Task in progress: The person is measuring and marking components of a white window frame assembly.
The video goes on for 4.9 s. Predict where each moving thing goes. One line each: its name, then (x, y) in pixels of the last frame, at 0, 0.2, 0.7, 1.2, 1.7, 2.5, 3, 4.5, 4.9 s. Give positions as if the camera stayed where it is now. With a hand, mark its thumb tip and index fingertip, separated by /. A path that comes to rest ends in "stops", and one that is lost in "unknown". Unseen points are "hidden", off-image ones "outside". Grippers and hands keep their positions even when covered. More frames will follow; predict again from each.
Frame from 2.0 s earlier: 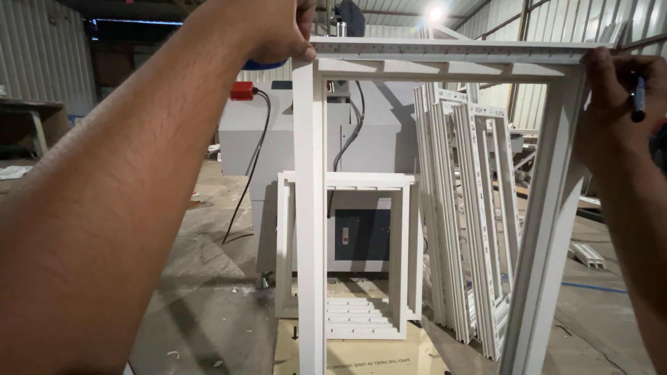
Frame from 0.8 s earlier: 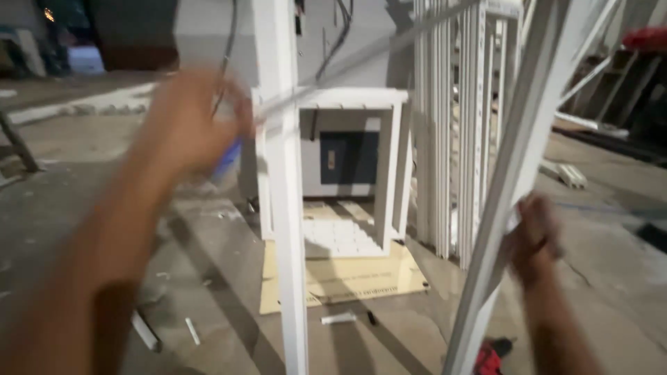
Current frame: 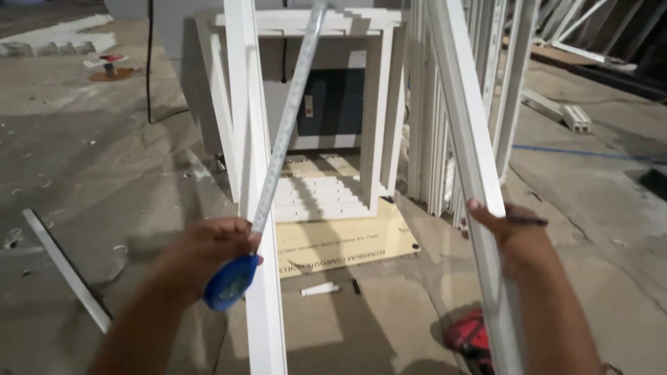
white window frame: (370, 198) (365, 206) (357, 244) (365, 324) (374, 355) (372, 372) outside outside outside
blue tape measure: (273, 172) (259, 178) (303, 207) outside outside outside outside outside outside
marker pen: (524, 220) (519, 223) (486, 265) outside outside outside outside outside outside
left hand: (251, 236)/(252, 247) (250, 237)/(247, 253) (263, 277)/(258, 283) outside outside outside outside outside outside
right hand: (469, 208)/(473, 215) (468, 214)/(473, 226) (451, 249)/(452, 258) outside outside unknown

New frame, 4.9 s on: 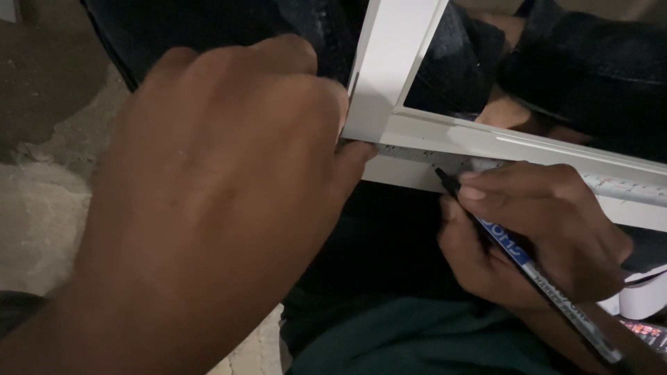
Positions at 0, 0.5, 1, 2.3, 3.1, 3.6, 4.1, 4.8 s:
white window frame: (532, 68) (530, 67) (529, 68) outside hidden hidden hidden hidden
marker pen: (526, 266) (529, 263) (534, 268) outside outside hidden hidden hidden
left hand: (355, 150)/(296, 153) (357, 147)/(301, 141) (356, 151)/(296, 146) outside unknown
right hand: (440, 205)/(471, 193) (443, 204)/(473, 193) (457, 205)/(520, 168) outside unknown

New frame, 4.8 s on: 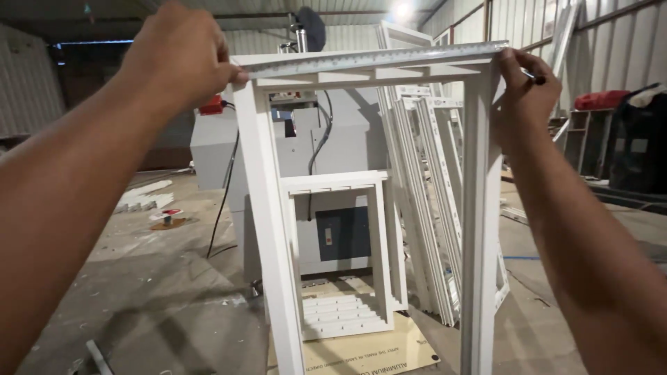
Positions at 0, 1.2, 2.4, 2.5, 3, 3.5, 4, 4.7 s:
marker pen: (534, 76) (532, 83) (536, 90) (535, 91) (530, 90) stops
right hand: (502, 56)/(504, 54) (501, 61)/(507, 54) (499, 70)/(504, 65) (500, 69)/(502, 67) (499, 68)/(501, 66) (499, 70)/(501, 71) stops

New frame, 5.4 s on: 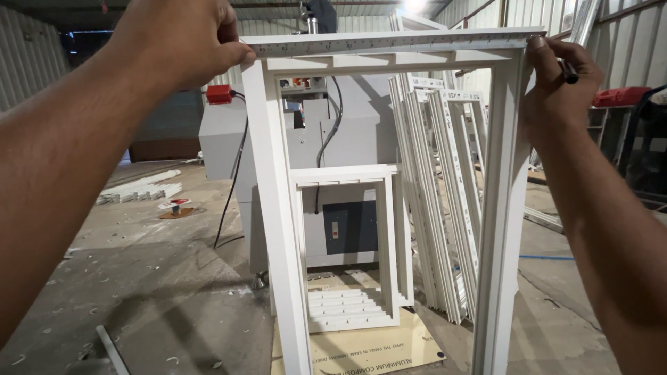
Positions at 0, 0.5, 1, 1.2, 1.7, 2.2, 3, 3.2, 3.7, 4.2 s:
white window frame: (391, 234) (390, 232) (387, 235) (385, 237) (371, 261) (386, 278) (361, 360) outside outside outside
blue tape measure: (380, 43) (378, 44) (384, 69) (383, 221) (366, 311) (367, 288) (352, 363) outside outside outside
marker pen: (568, 71) (568, 71) (555, 122) (536, 292) (512, 345) (553, 338) outside outside outside outside
left hand: (251, 60)/(224, 51) (250, 62)/(225, 53) (264, 96)/(243, 91) (286, 252)/(275, 259) outside (298, 352)/(286, 370) outside outside outside outside
right hand: (538, 46)/(538, 50) (538, 45)/(541, 51) (529, 104)/(528, 102) (510, 262)/(505, 280) (482, 322)/(480, 341) (510, 308)/(517, 330) (486, 364)/(471, 370) (506, 346)/(486, 354) outside outside

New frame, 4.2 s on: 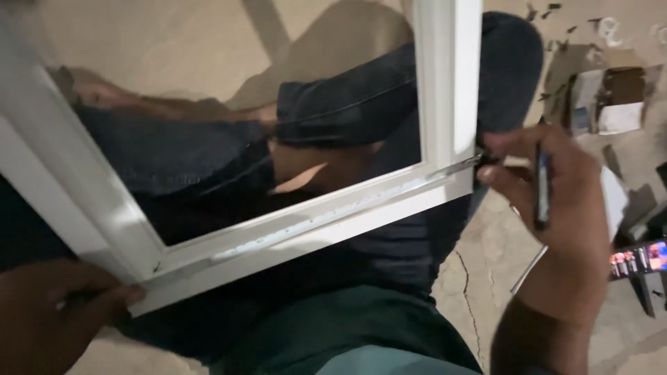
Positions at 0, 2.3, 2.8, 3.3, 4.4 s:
white window frame: (261, 94) (310, 53) (291, 76) (286, 92) (301, 89)
blue tape measure: (302, 226) (358, 158) (326, 194) (286, 215) (291, 206)
marker pen: (542, 187) hidden (618, 184) (500, 199) (375, 300)
left hand: (140, 298)/(121, 307) (159, 264)/(126, 261) (144, 260)/(119, 258) (121, 307)/(63, 306) (141, 308)/(86, 297)
right hand: (487, 164)/(505, 142) (590, 81)/(579, 89) (553, 128)/(575, 124) (466, 192)/(454, 165) (301, 256)/(306, 254)

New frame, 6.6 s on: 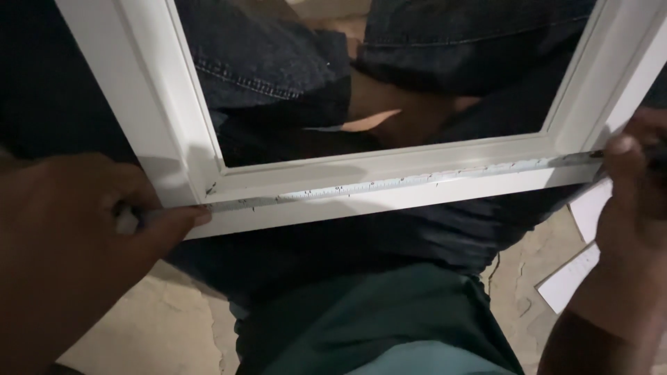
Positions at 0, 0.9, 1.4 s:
white window frame: (375, 73) (363, 36) outside
blue tape measure: (380, 185) (30, 187) outside
marker pen: (657, 156) outside outside
left hand: (202, 228)/(161, 219) outside/(7, 69) outside
right hand: (607, 141)/(616, 130) outside outside

